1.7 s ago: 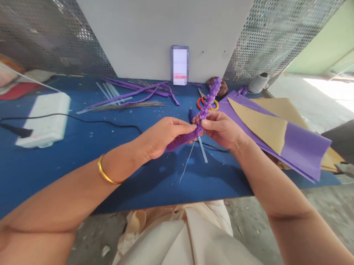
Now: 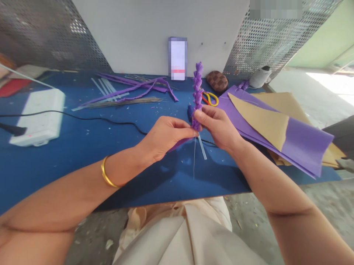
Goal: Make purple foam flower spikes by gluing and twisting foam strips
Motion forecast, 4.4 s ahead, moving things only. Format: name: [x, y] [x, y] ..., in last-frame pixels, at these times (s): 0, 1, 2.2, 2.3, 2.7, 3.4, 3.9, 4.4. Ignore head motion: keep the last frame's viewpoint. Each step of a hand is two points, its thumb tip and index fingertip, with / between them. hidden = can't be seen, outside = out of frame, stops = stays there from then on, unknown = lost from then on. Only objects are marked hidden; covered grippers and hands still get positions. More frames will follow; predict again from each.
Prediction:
purple foam flower spike on wire stem: [197, 99] [201, 102] [206, 101] [208, 101] [208, 101] [202, 101] [174, 91] [170, 84]
left hand: [201, 133]/[197, 136] [202, 136]/[197, 137] [199, 127]/[201, 131] [200, 130]/[201, 133] [198, 132]/[197, 136] [201, 135]/[200, 136] [189, 111]/[189, 112] [189, 109]/[189, 106]
right hand: [194, 112]/[197, 122] [192, 121]/[198, 120] [201, 123]/[197, 116] [203, 123]/[198, 116] [199, 128]/[200, 124] [191, 129]/[197, 126] [188, 120]/[190, 127] [186, 125]/[189, 129]

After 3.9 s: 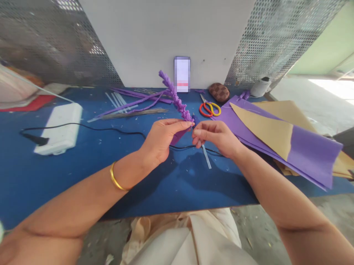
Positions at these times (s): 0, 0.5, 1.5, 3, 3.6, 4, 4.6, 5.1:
purple foam flower spike on wire stem: [180, 105] [176, 99] [173, 101] [152, 93] [143, 93] stops
blue hot glue gun: [195, 124] [195, 124] [195, 124] [213, 111] [198, 133] stops
left hand: [193, 123]/[193, 123] [193, 120]/[194, 117] [193, 121]/[193, 122] [173, 98]/[173, 102] [165, 96]/[168, 100] [170, 99]/[172, 103] [172, 101]/[173, 105] [170, 99]/[172, 104]
right hand: [193, 131]/[195, 137] [191, 134]/[194, 138] [191, 136]/[194, 142] [209, 118]/[211, 116] [191, 140]/[196, 136] stops

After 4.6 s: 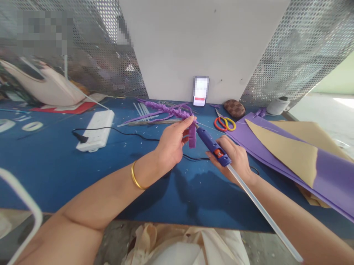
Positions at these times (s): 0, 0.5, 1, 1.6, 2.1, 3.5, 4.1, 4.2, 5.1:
purple foam flower spike on wire stem: [173, 111] [174, 111] [173, 111] [171, 110] [171, 109] [170, 109] [180, 114] [183, 115] [219, 132]
blue hot glue gun: [213, 147] [214, 147] [214, 148] [213, 149] [212, 150] [214, 143] [214, 140] stops
left hand: [196, 117]/[195, 120] [195, 116]/[195, 119] [194, 115]/[194, 118] [192, 112]/[192, 114] [190, 110]/[190, 113] [185, 108]/[184, 111] [200, 119]/[199, 122] [204, 122]/[203, 125] [227, 157]/[226, 158]
right hand: [210, 151]/[214, 150] [210, 151]/[215, 151] [210, 151]/[217, 152] [210, 153]/[216, 155] [207, 155]/[216, 156] [211, 148]/[216, 146] [220, 147]/[217, 141] [222, 146]/[216, 140] [223, 149]/[219, 146]

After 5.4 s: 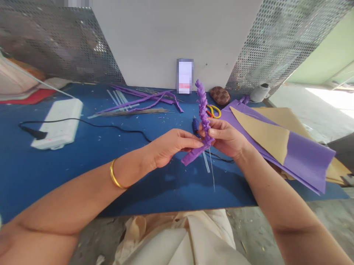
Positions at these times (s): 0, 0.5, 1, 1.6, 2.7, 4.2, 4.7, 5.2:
purple foam flower spike on wire stem: [204, 118] [202, 121] [203, 116] [196, 118] [210, 115] [198, 117] [196, 117] [201, 118]
left hand: [207, 145]/[205, 146] [205, 147]/[203, 150] [204, 145]/[203, 146] [205, 142]/[203, 143] [204, 142]/[206, 147] [203, 146]/[200, 145] [203, 144]/[201, 140] [204, 142]/[204, 145]
right hand: [208, 132]/[201, 130] [202, 138]/[201, 136] [194, 135]/[199, 132] [198, 128]/[193, 132] [206, 132]/[202, 130] [193, 139]/[198, 135] [201, 138]/[197, 129] [202, 137]/[199, 133]

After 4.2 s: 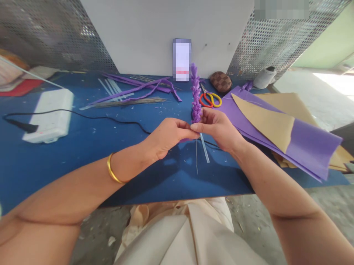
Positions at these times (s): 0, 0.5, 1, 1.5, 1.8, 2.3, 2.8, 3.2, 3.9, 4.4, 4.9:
purple foam flower spike on wire stem: [196, 103] [193, 103] [199, 104] [203, 104] [203, 102] [200, 102] [191, 108] [191, 108] [162, 83] [122, 67] [130, 71]
blue hot glue gun: [193, 116] [193, 116] [193, 116] [193, 116] [193, 116] [193, 116] hidden hidden [198, 120] [198, 117] [201, 121]
left hand: [201, 135]/[199, 135] [202, 133]/[200, 129] [203, 131]/[203, 134] [199, 132]/[199, 136] [199, 134]/[196, 139] [203, 136]/[198, 138] [201, 133]/[199, 132] [203, 129]/[202, 132] [186, 97]/[189, 102] [155, 67]/[159, 73] [163, 74]/[168, 78]
right hand: [190, 128]/[197, 123] [200, 127]/[195, 117] [200, 125]/[197, 121] [201, 125]/[201, 123] [197, 130]/[200, 125] [191, 128]/[196, 123] [194, 119]/[197, 125] [195, 122]/[196, 123] [214, 124]/[208, 121] [201, 124]/[200, 120] [191, 130]/[194, 125]

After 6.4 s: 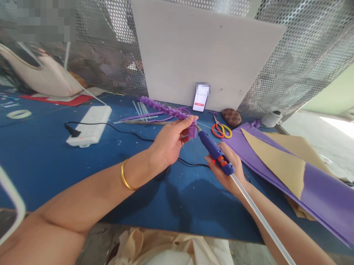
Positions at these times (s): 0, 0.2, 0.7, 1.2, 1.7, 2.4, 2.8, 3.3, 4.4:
blue hot glue gun: [216, 153] [216, 153] [216, 154] [214, 155] [213, 155] [211, 157] [210, 157] [212, 159] [208, 147]
left hand: [196, 117]/[197, 118] [195, 116]/[198, 117] [193, 113]/[196, 116] [193, 111]/[194, 114] [191, 109]/[192, 113] [188, 109]/[189, 112] [188, 108]/[189, 111] stops
right hand: [207, 158]/[213, 159] [207, 158]/[214, 160] [207, 159]/[217, 162] [206, 159]/[216, 161] [205, 161]/[215, 162] [202, 161]/[212, 162] [203, 162]/[212, 162] [204, 163]/[212, 163] [209, 152]/[211, 150]

